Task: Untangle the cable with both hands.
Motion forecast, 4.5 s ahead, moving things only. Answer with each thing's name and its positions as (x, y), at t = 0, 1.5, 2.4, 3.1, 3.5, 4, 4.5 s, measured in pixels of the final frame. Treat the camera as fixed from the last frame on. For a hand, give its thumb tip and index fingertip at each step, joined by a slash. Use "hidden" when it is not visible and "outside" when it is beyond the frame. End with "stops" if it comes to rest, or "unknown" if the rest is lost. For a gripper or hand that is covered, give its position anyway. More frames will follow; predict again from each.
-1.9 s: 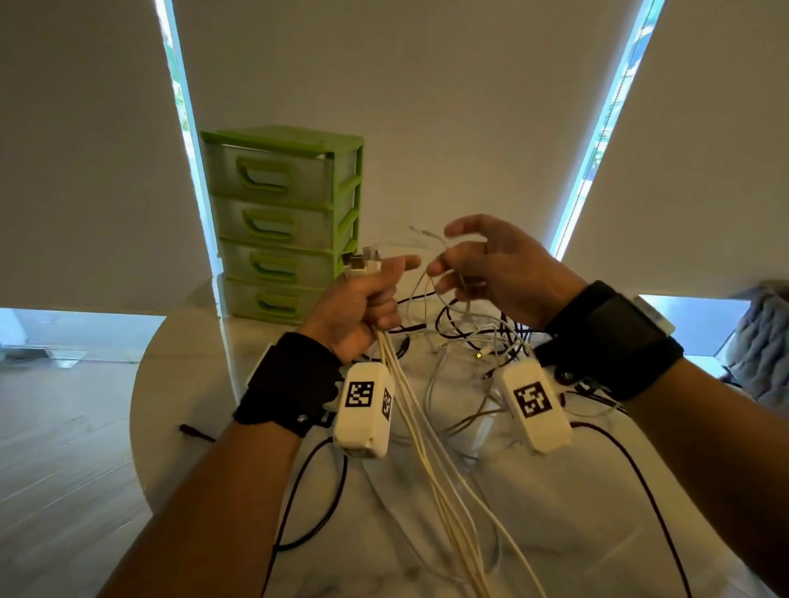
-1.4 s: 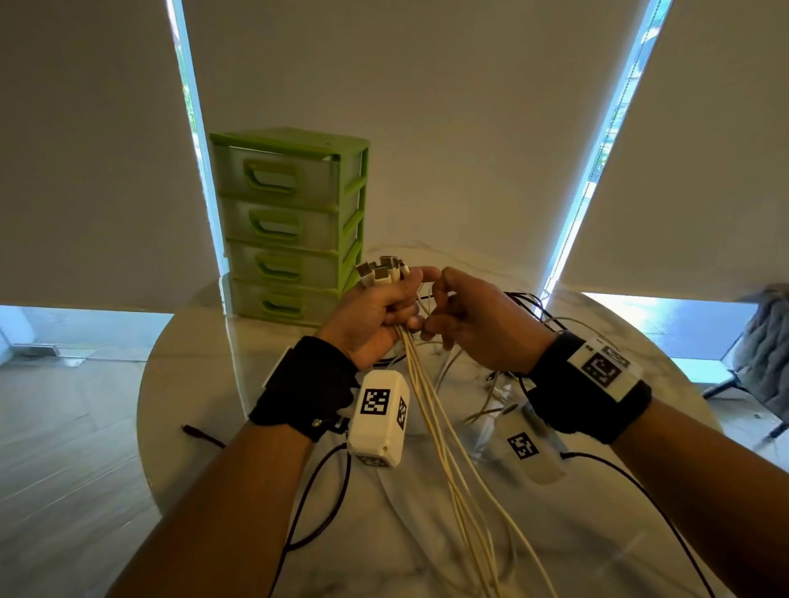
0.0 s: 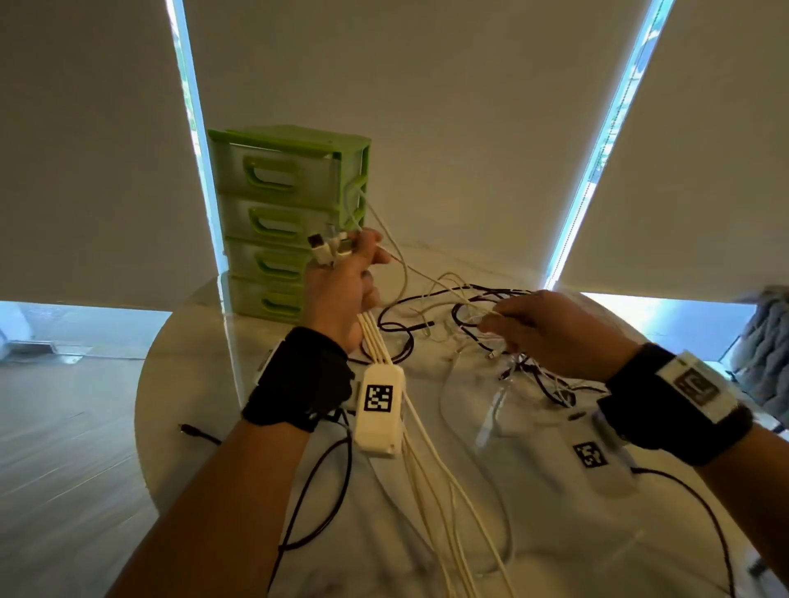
bundle of white USB cables: (370, 327) (372, 335) (389, 337) (379, 342) (350, 318) (352, 308) (416, 359)
tangle of black and white cables: (487, 323) (496, 329) (498, 335) (498, 335) (519, 329) (503, 356) (480, 371)
left hand: (367, 236)/(377, 245) (376, 251)/(385, 259) (399, 240)/(413, 253) (403, 273)/(418, 273) (351, 233)/(363, 236) (344, 222)/(359, 220) (474, 296)/(488, 301)
right hand: (479, 318)/(496, 346) (524, 314)/(514, 321) (432, 300)/(428, 280) (442, 338)/(426, 300) (566, 290)/(566, 305) (457, 307)/(457, 266) (480, 190)/(453, 187)

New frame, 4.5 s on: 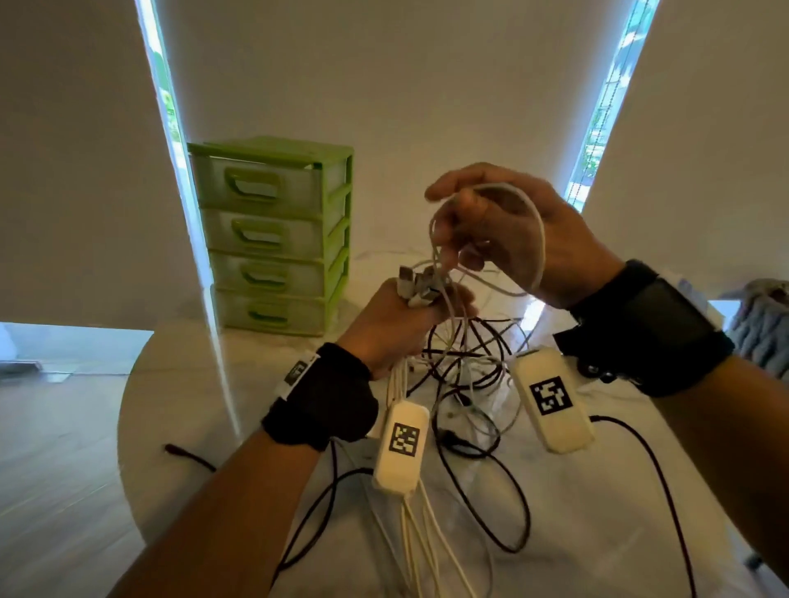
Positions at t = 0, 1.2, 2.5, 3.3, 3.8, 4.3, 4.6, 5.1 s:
bundle of white USB cables: (399, 367) (381, 271) (433, 287) (426, 276) (415, 320) (356, 268) (385, 272) (410, 328)
tangle of black and white cables: (466, 376) (492, 350) (472, 345) (469, 336) (473, 330) (504, 302) (482, 338) (468, 313)
left hand: (457, 301)/(470, 306) (397, 168)/(403, 158) (470, 200)/(480, 212) (475, 194)/(479, 203) (471, 257)/(480, 257) (373, 169)/(387, 171) (398, 172)/(413, 171) (465, 246)/(476, 252)
right hand: (455, 197)/(428, 195) (468, 243)/(489, 239) (475, 323)/(495, 267) (449, 280)/(444, 267) (492, 183)/(480, 192) (578, 232)/(569, 258) (477, 216)/(465, 227) (488, 138)/(473, 166)

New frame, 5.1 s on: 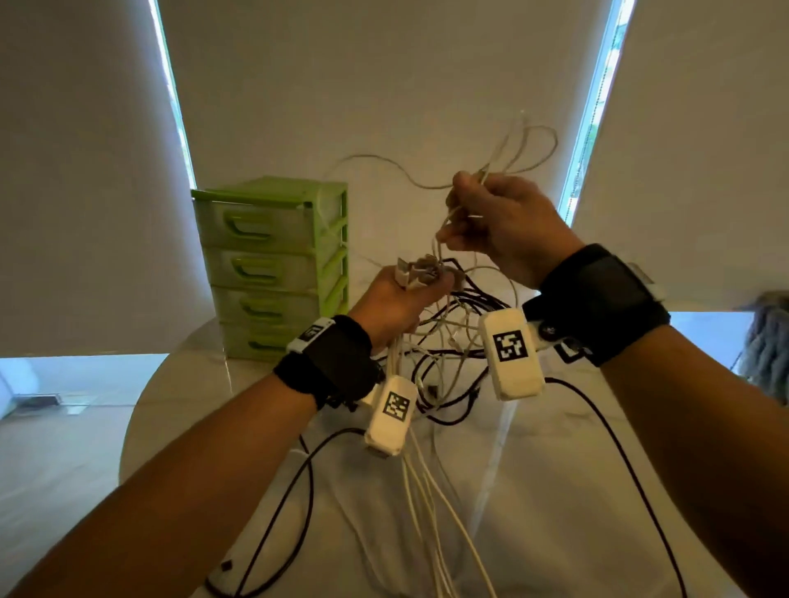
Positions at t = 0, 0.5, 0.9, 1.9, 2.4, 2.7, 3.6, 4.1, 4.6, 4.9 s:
bundle of white USB cables: (396, 355) (371, 330) (368, 325) (377, 307) (368, 321) (396, 341) (359, 335) (373, 322) (372, 309) (397, 313)
tangle of black and white cables: (454, 339) (433, 313) (434, 320) (440, 354) (442, 364) (460, 353) (430, 327) (426, 311) (430, 304) (438, 314)
left hand: (447, 275)/(457, 280) (375, 245)/(387, 258) (369, 235)/(385, 250) (389, 207)/(400, 218) (427, 238)/(430, 252) (461, 278)/(458, 283) (365, 249)/(377, 260) (367, 236)/(381, 243) (361, 216)/(375, 224) (402, 217)/(417, 227)
right hand: (458, 177)/(446, 202) (478, 294)/(480, 306) (509, 312)/(493, 312) (499, 301)/(513, 258) (447, 291)/(453, 303) (463, 243)/(471, 269) (530, 293)/(538, 307) (472, 300)/(476, 306) (517, 282)/(517, 289) (425, 280)/(430, 277)

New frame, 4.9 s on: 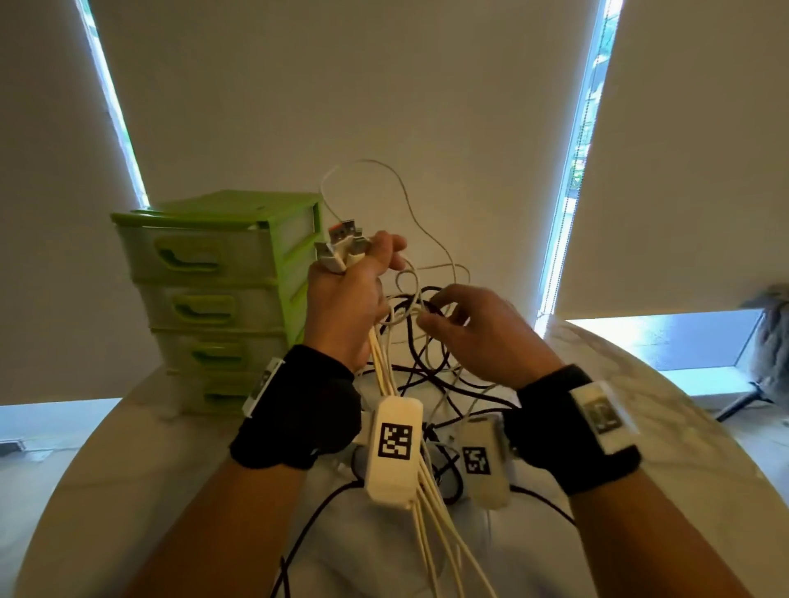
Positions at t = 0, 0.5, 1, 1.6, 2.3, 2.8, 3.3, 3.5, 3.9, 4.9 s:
bundle of white USB cables: (381, 358) (340, 330) (405, 372) (364, 348) (445, 376) (528, 362) (619, 437) (607, 441) (650, 497) outside
tangle of black and white cables: (434, 364) (467, 393) (636, 530) stops
left hand: (380, 234)/(400, 246) (320, 202)/(335, 213) (474, 248)/(497, 266) (503, 219)/(509, 264) (522, 243)/(512, 278) (655, 226)/(645, 262) (754, 332)/(746, 361) (745, 346)/(732, 372) outside/(787, 464) outside
right hand: (415, 312)/(420, 306) (489, 340)/(482, 296) (560, 226)/(539, 235) (413, 309)/(421, 318) unknown

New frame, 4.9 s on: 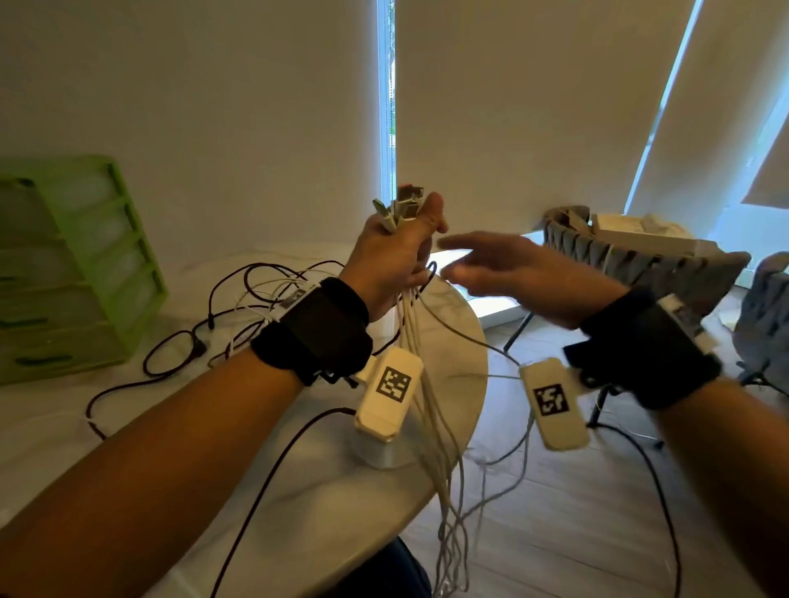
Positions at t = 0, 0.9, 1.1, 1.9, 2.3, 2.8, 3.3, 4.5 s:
bundle of white USB cables: (411, 321) (416, 355) (405, 343) (439, 336) (463, 358) (458, 345) (473, 379) (418, 323)
left hand: (433, 199)/(439, 231) (443, 277)/(433, 272) (435, 246)/(430, 275) (413, 207)/(391, 258) (470, 251)/(456, 299) (442, 199)/(419, 255) (526, 358)/(513, 321) (436, 255)/(418, 267)
right hand: (449, 269)/(435, 244) (359, 268)/(343, 253) (401, 271)/(417, 202) (541, 463)/(544, 444) (424, 356)/(423, 329) (522, 426)/(544, 435) (502, 375)/(503, 372) (581, 469)/(583, 476)

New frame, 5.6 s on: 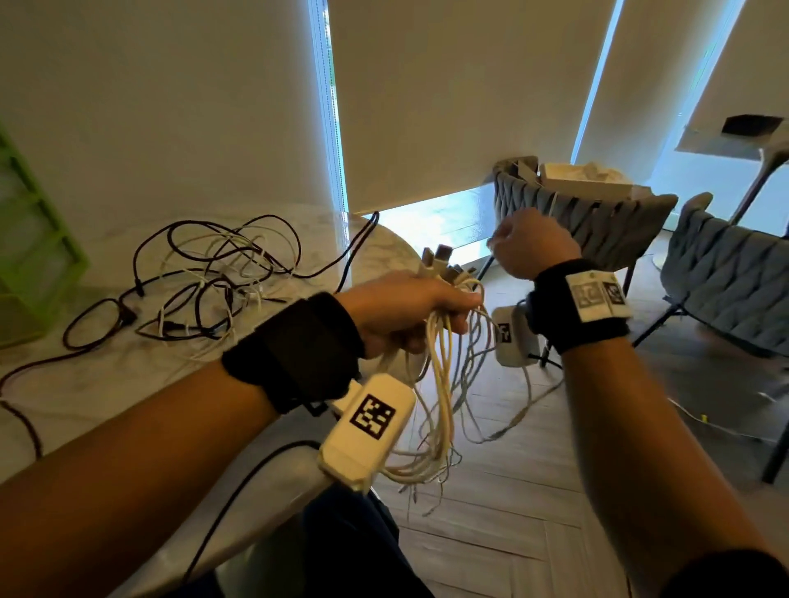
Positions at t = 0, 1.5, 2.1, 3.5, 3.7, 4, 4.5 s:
bundle of white USB cables: (441, 370) (440, 383) (432, 365) (349, 271) (364, 283) (377, 283) (352, 259)
left hand: (478, 300)/(460, 322) (447, 286)/(428, 306) (444, 277)/(433, 291) (281, 233)/(292, 233) (327, 206)/(322, 210) (365, 190)/(351, 211) (306, 165)/(292, 177)
right hand: (494, 232)/(495, 235) (441, 212)/(435, 229) (457, 248)/(453, 262) (679, 220)/(686, 225) (516, 276)/(507, 273) (448, 326)/(442, 308) (569, 340)/(566, 319)

